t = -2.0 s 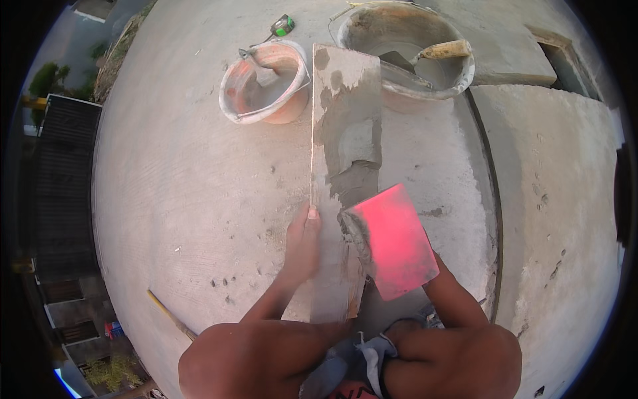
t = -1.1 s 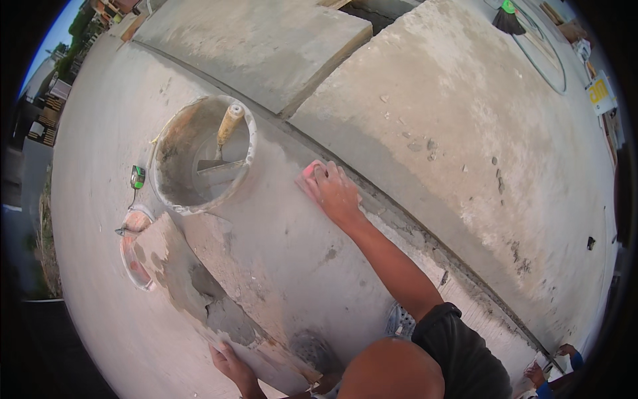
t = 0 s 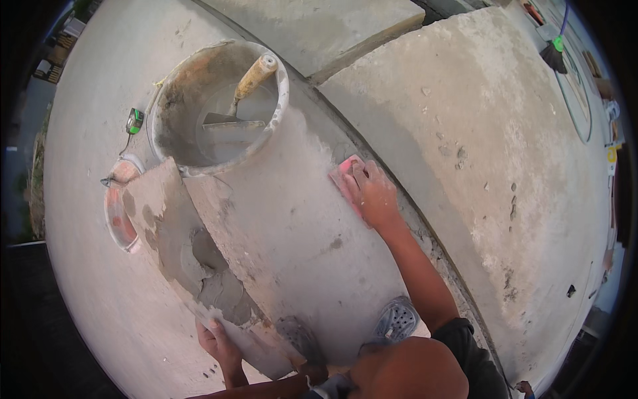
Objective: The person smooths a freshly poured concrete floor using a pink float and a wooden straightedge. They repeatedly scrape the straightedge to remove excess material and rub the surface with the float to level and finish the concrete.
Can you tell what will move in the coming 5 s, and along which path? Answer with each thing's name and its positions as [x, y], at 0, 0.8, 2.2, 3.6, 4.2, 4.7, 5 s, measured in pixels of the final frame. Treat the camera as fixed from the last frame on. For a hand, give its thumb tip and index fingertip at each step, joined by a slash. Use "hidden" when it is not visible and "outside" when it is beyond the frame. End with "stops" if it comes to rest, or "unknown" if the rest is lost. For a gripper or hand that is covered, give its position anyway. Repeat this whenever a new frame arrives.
pink hand float: [355, 190] [357, 201] [354, 200] [362, 218] [370, 206] [365, 184] [351, 205]
right hand: [348, 178]/[355, 166] [351, 188]/[354, 175] [349, 191]/[353, 175] [359, 213]/[365, 195] [363, 199]/[366, 181] [359, 175]/[361, 162] [344, 189]/[344, 175]

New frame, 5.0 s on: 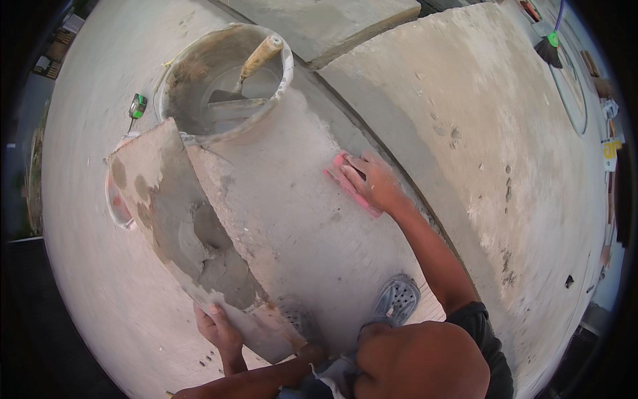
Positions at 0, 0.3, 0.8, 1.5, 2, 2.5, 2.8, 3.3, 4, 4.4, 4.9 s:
pink hand float: [353, 185] [348, 160] [340, 157] [254, 253] [255, 298] [399, 149] [380, 130] [377, 136] [389, 201] [297, 281] [363, 176]
flat wooden mortar board: [196, 239] [199, 237] [196, 238] [208, 234] [220, 227] [187, 242] [190, 237] [196, 237] [208, 232] [191, 244] [186, 258]
left hand: [209, 306]/[207, 289] [212, 305]/[210, 288] [212, 305]/[209, 288] [206, 280]/[213, 263] [211, 277]/[215, 258] [192, 293]/[191, 275] [201, 299]/[196, 279] [206, 301]/[202, 282] [211, 293]/[209, 274] [193, 290]/[195, 272] [191, 299]/[191, 282]
right hand: [347, 169]/[347, 156] [341, 149]/[344, 135] [334, 140]/[337, 130] [261, 269]/[247, 237] [265, 314]/[246, 292] [397, 130]/[391, 134] [374, 109]/[373, 110] [370, 118]/[375, 123] [385, 182]/[380, 170] [301, 283]/[289, 273] [360, 161]/[368, 146]

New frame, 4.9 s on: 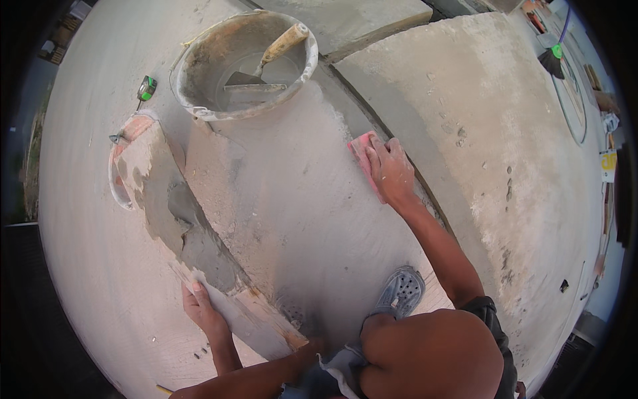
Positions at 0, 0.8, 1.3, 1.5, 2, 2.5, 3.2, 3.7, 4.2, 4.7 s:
pink hand float: [372, 167] [347, 173] [352, 151] [353, 135] [350, 158] [375, 193] [315, 257] [467, 271] [420, 254] [454, 255]
flat wooden mortar board: [189, 239] [194, 232] [196, 224] [197, 222] [197, 215] [207, 213] [253, 165] [362, 161] [387, 208] [362, 205]
left hand: [192, 282]/[192, 266] [197, 283]/[196, 267] [202, 279]/[199, 263] [202, 280]/[199, 261] [204, 277]/[200, 259] [210, 274]/[210, 256] [235, 224]/[247, 207] [324, 213]/[326, 194] [365, 217]/[366, 208] [332, 229]/[334, 225]
right hand: [371, 152]/[378, 139] [345, 156]/[345, 141] [348, 134]/[349, 122] [347, 126]/[349, 116] [345, 142]/[342, 133] [372, 178]/[368, 164] [318, 265]/[313, 243] [488, 254]/[478, 231] [419, 251]/[419, 231] [463, 237]/[452, 233]

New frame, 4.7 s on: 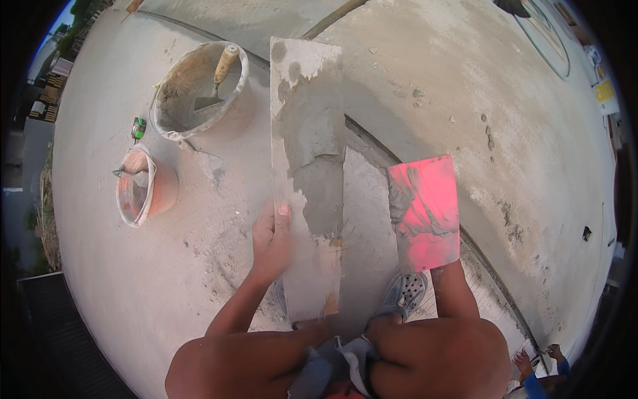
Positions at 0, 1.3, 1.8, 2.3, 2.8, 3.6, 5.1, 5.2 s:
pink hand float: [425, 213] [385, 188] [365, 193] [372, 166] [368, 190] [383, 206] [358, 174] [363, 183]
flat wooden mortar board: [311, 180] [256, 185] [245, 190] [247, 193] [248, 195] [250, 191] [251, 190] [256, 188]
left hand: [284, 205]/[292, 204] [269, 269]/[262, 258] [265, 273]/[256, 260] [265, 274]/[257, 261] [263, 269]/[256, 257] [267, 273]/[259, 260] stops
right hand: [431, 193]/[416, 190] [379, 181]/[382, 171] [362, 178]/[364, 166] [363, 163]/[367, 152] [362, 182]/[366, 169] [381, 199]/[387, 186] [356, 166]/[357, 162] [356, 173]/[357, 170]

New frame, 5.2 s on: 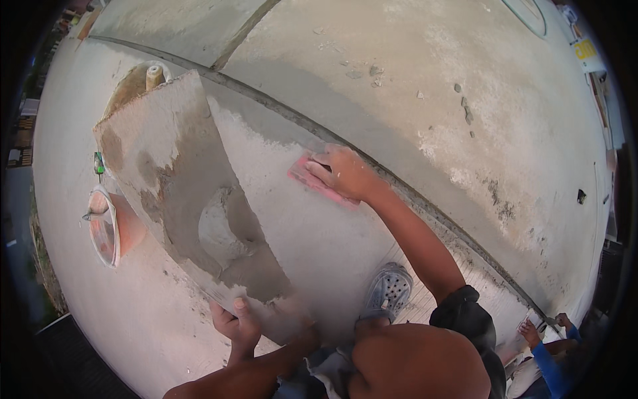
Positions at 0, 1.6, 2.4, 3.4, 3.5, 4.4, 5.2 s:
pink hand float: [323, 181] [308, 235] [368, 260] [329, 255] [352, 249] [314, 280] [383, 208]
flat wooden mortar board: [205, 214] [258, 192] [248, 204] [265, 207] [259, 213] [266, 211] [228, 212]
left hand: [236, 303]/[228, 286] [257, 270]/[250, 257] [233, 270]/[246, 271] [247, 256]/[262, 251] [243, 256]/[258, 251] [253, 255]/[264, 257] [234, 288]/[233, 269]
right hand: [312, 172]/[315, 166] [313, 251]/[306, 214] [362, 245]/[351, 247] [334, 265]/[323, 239] [352, 261]/[348, 233] [312, 251]/[300, 245] [378, 210]/[382, 188]

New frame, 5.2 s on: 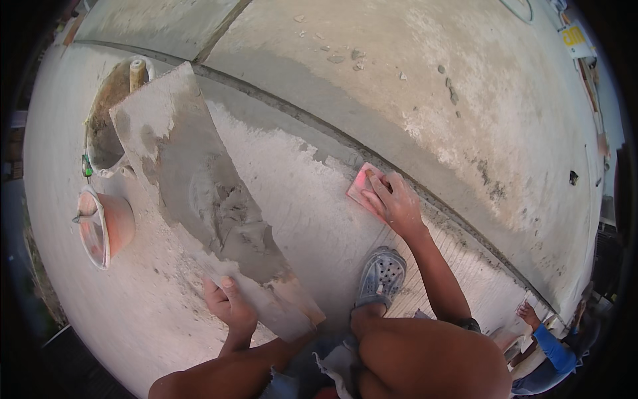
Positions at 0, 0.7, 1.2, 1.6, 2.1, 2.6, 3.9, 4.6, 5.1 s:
pink hand float: [372, 194] [373, 210] [363, 191] [359, 225] [310, 256] [426, 235] [399, 202] [328, 256] [358, 262]
flat wooden mortar board: [213, 202] [216, 201] [219, 201] [233, 196] [250, 195] [231, 194] [240, 194] [260, 197] [232, 182]
left hand: [222, 280]/[221, 262] [223, 275]/[223, 257] [224, 277]/[220, 256] [229, 261]/[230, 246] [238, 244]/[246, 232] [225, 257]/[232, 245] [234, 259]/[239, 249] [245, 237]/[257, 229] [245, 246]/[244, 236]
right hand: [367, 196]/[370, 173] [366, 207]/[367, 190] [356, 190]/[357, 175] [353, 217]/[344, 195] [312, 263]/[293, 243] [429, 217]/[420, 211] [395, 211]/[394, 196] [333, 265]/[319, 242] [368, 225]/[344, 218]

